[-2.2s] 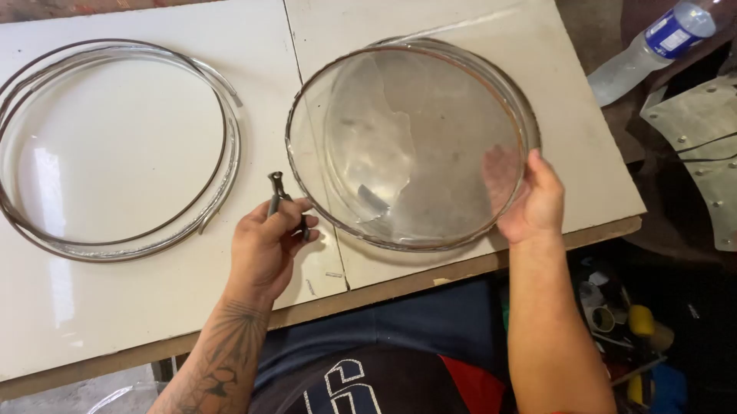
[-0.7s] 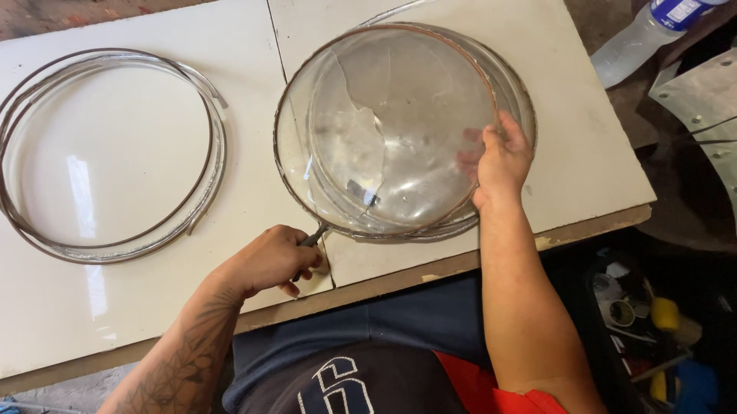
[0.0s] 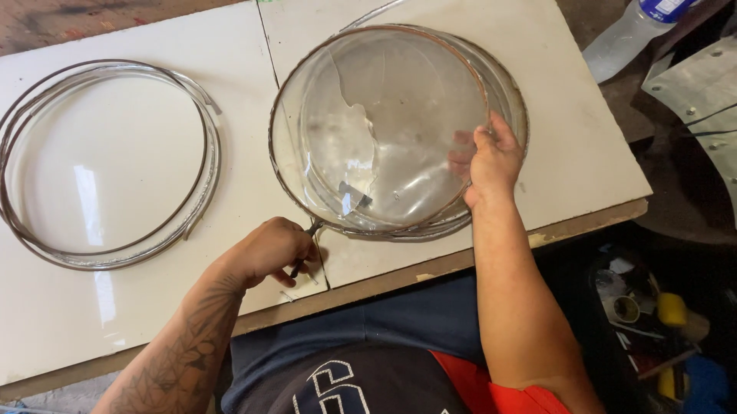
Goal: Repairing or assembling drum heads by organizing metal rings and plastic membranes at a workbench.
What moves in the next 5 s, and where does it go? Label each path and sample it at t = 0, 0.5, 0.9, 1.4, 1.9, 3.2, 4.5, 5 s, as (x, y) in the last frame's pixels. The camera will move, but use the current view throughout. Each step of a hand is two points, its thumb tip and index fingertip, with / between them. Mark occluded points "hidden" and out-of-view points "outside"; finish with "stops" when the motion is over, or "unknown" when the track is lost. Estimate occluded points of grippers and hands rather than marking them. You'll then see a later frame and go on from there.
black end-cutting pliers: (307, 239) (312, 228) (303, 233) (298, 239) (311, 235) (316, 226) (309, 236) (310, 236)
cut silver drum head rim strip: (374, 13) (369, 12) (390, 14) (406, 7) (401, 7) hidden hidden hidden
left hand: (313, 253)/(317, 262) (317, 247)/(315, 256) (305, 253)/(301, 265) (304, 263)/(312, 259) (322, 256)/(326, 258) stops
right hand: (485, 130)/(491, 112) (482, 132)/(496, 115) (481, 133)/(493, 117) (490, 136)/(499, 121) (490, 135)/(495, 121) (478, 142)/(492, 120) (472, 144)/(486, 125) (468, 143)/(483, 122)

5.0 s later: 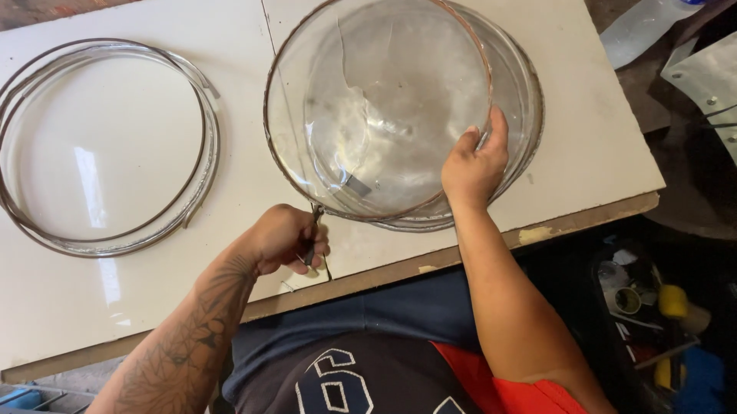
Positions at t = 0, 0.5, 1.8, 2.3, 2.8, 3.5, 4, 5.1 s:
black end-cutting pliers: (312, 225) (309, 220) (295, 239) (313, 220) (308, 239) (266, 223) (260, 188) (204, 136)
torn clear plastic drum membrane: (378, 106) (379, 105) (372, 104) (372, 111) (365, 116) (363, 106) (355, 112) (316, 71)
thin rusty metal ring: (378, 106) (379, 105) (372, 104) (372, 111) (365, 116) (363, 106) (355, 112) (316, 71)
cut silver drum head rim strip: hidden hidden hidden hidden hidden outside outside (467, 77)
left hand: (318, 237)/(325, 244) (312, 241)/(306, 253) (309, 227)/(306, 242) (308, 235)/(306, 248) (305, 251)/(303, 262) (270, 245)/(287, 235) (290, 187)/(281, 199) (232, 165)/(229, 159)
right hand: (477, 131)/(494, 109) (476, 132)/(492, 112) (474, 139)/(491, 114) (476, 136)/(492, 114) (472, 129)/(485, 113) (485, 104)/(481, 107) (523, 10)/(497, 35) (438, 48)/(447, 73)

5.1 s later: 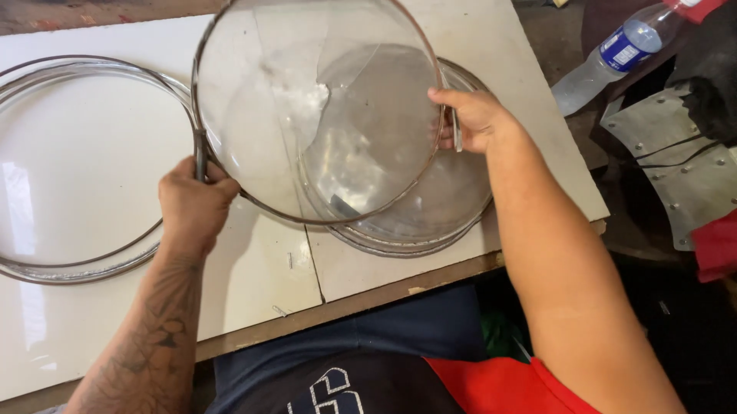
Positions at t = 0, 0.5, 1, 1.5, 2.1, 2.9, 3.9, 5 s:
black end-cutting pliers: (200, 156) (158, 107) (302, 253) (327, 266) (341, 274) (329, 271) (315, 278) (323, 275)
torn clear plastic drum membrane: (317, 101) (305, 93) (348, 111) (359, 113) (353, 131) (364, 136) (366, 151) (364, 149)
thin rusty metal ring: (317, 101) (305, 93) (348, 111) (359, 113) (353, 131) (364, 136) (366, 151) (364, 149)
cut silver drum head rim strip: (454, 115) (435, 109) (464, 97) (477, 108) (478, 126) (483, 128) (477, 148) (472, 148)
left hand: (227, 186)/(223, 180) (169, 142)/(165, 136) (313, 267)/(317, 273) (325, 296)/(342, 287) (339, 304)/(357, 304) (330, 294)/(336, 301) (314, 300)/(328, 302) (325, 297)/(326, 302)
right hand: (427, 89)/(434, 111) (408, 112)/(420, 130) (441, 135)/(430, 162) (457, 146)/(436, 172) (447, 179)/(426, 205) (442, 194)/(424, 214) (447, 192)/(433, 208) (446, 178)/(435, 187)

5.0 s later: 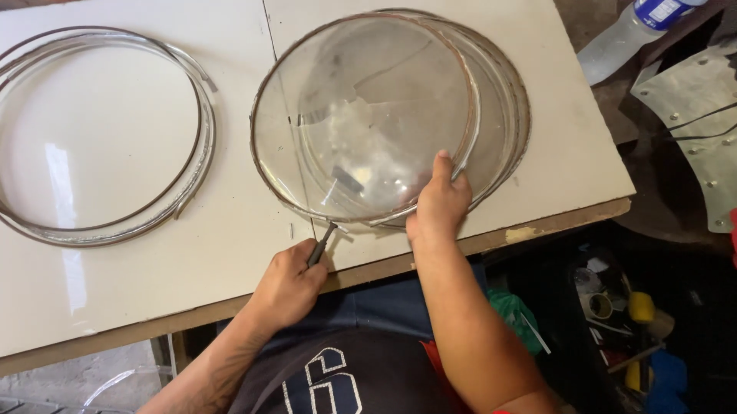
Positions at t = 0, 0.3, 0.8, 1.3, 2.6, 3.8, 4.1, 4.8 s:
black end-cutting pliers: (320, 246) (320, 242) (313, 239) (267, 239) (242, 322) (249, 344) (185, 350) (275, 254)
torn clear plastic drum membrane: (363, 117) (347, 112) (348, 108) (355, 102) (339, 105) (333, 104) (331, 108) (353, 74)
thin rusty metal ring: (363, 117) (347, 112) (348, 108) (355, 102) (339, 105) (333, 104) (331, 108) (353, 74)
cut silver drum head rim strip: (477, 115) (466, 110) (466, 106) (471, 100) (453, 85) (448, 76) (441, 78) (506, 58)
left hand: (322, 267)/(323, 273) (319, 265)/(318, 266) (306, 259)/(316, 259) (262, 270)/(262, 255) (224, 353)/(233, 335) (225, 372)/(232, 361) (178, 374)/(168, 385) (274, 287)/(298, 266)
right hand: (448, 148)/(437, 158) (440, 141)/(425, 158) (435, 150)/(424, 165) (437, 146)/(424, 159) (430, 107)/(442, 107) (425, 111)/(432, 105) (428, 106)/(424, 99) (492, 111)/(474, 132)

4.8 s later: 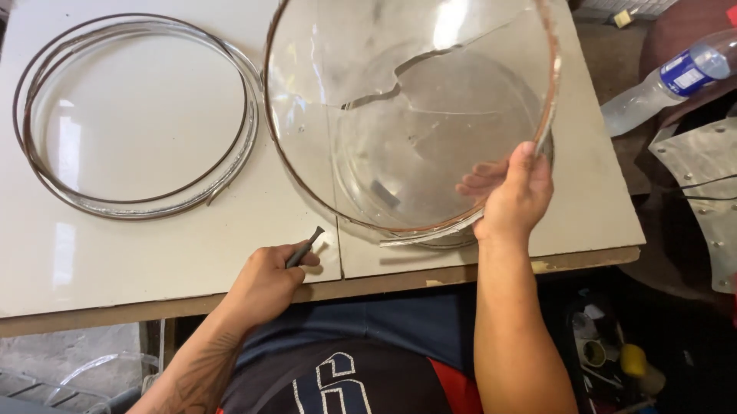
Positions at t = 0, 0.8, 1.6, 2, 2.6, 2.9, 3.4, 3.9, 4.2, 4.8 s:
black end-cutting pliers: (305, 248) (319, 229) (318, 228) (311, 227) (307, 236) (306, 236) (308, 230) (276, 204) (277, 208) (278, 217)
torn clear plastic drum membrane: (409, 92) (413, 79) (371, 106) (423, 86) (404, 97) (397, 96) (396, 92) (418, 124) (408, 128) (401, 136)
thin rusty metal ring: (409, 92) (413, 79) (371, 106) (423, 86) (404, 97) (397, 96) (396, 92) (418, 124) (408, 128) (401, 136)
cut silver drum head rim strip: (555, 98) (594, 101) (558, 138) (619, 102) (546, 138) (537, 135) (538, 127) (526, 137) (518, 145) (519, 154)
left hand: (301, 280)/(324, 264) (316, 261)/(334, 247) (317, 250)/(325, 255) (315, 247)/(314, 258) (309, 253)/(310, 265) (308, 257)/(314, 260) (302, 255)/(325, 235) (289, 220)/(274, 209) (323, 179)/(323, 192) (313, 180)/(303, 183)
right hand: (535, 144)/(513, 161) (545, 181)/(518, 193) (513, 217)/(503, 226) (549, 180)/(525, 194) (537, 142)/(516, 164) (527, 145)/(508, 164) (523, 142)/(508, 161) (524, 147)/(504, 161) (504, 156)/(508, 164) (435, 216)/(451, 208)

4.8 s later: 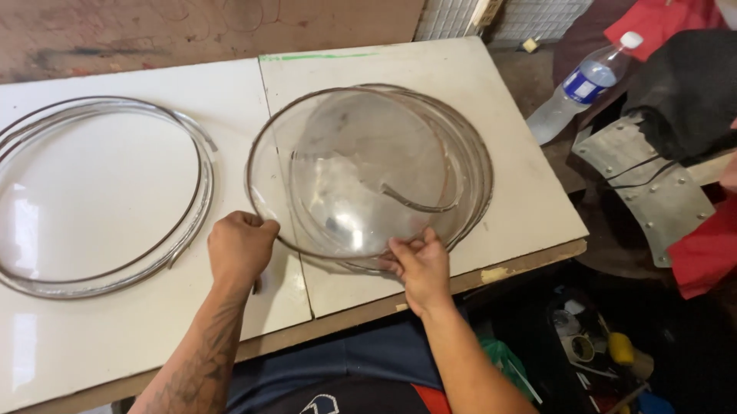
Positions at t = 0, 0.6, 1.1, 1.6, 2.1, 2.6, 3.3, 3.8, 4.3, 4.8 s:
torn clear plastic drum membrane: (348, 173) (340, 172) (379, 175) (358, 164) (342, 158) (332, 158) (338, 159) (340, 159) (339, 159) (347, 160)
thin rusty metal ring: (348, 173) (337, 172) (260, 155) (261, 159) (197, 141) outside (90, 197) (90, 198) (83, 194) (81, 194)
bundle of dark and silver metal rings: (97, 197) (97, 197) (97, 197) (97, 197) (97, 197) (97, 197) (97, 197) (91, 192) (82, 194) (79, 194)
cut silver drum head rim strip: (456, 173) (464, 190) (484, 190) (390, 248) (333, 248) (324, 243) (326, 247) (330, 249) (329, 249) (344, 244)
left hand: (271, 226)/(262, 231) (240, 204)/(230, 204) (146, 172)/(162, 182) (196, 221)/(176, 200) (137, 251)/(104, 212) outside (73, 268)/(38, 263) (176, 251)/(171, 242) (163, 262)/(167, 236) (193, 278)/(155, 233)
right hand: (393, 241)/(407, 231) (383, 258)/(407, 230) (457, 217)/(468, 205) (415, 252)/(415, 239) (370, 255)/(366, 240) (361, 260)/(358, 248) (354, 262)/(347, 258) (357, 261)/(349, 255) (366, 244)/(356, 236) (399, 219)/(389, 230)

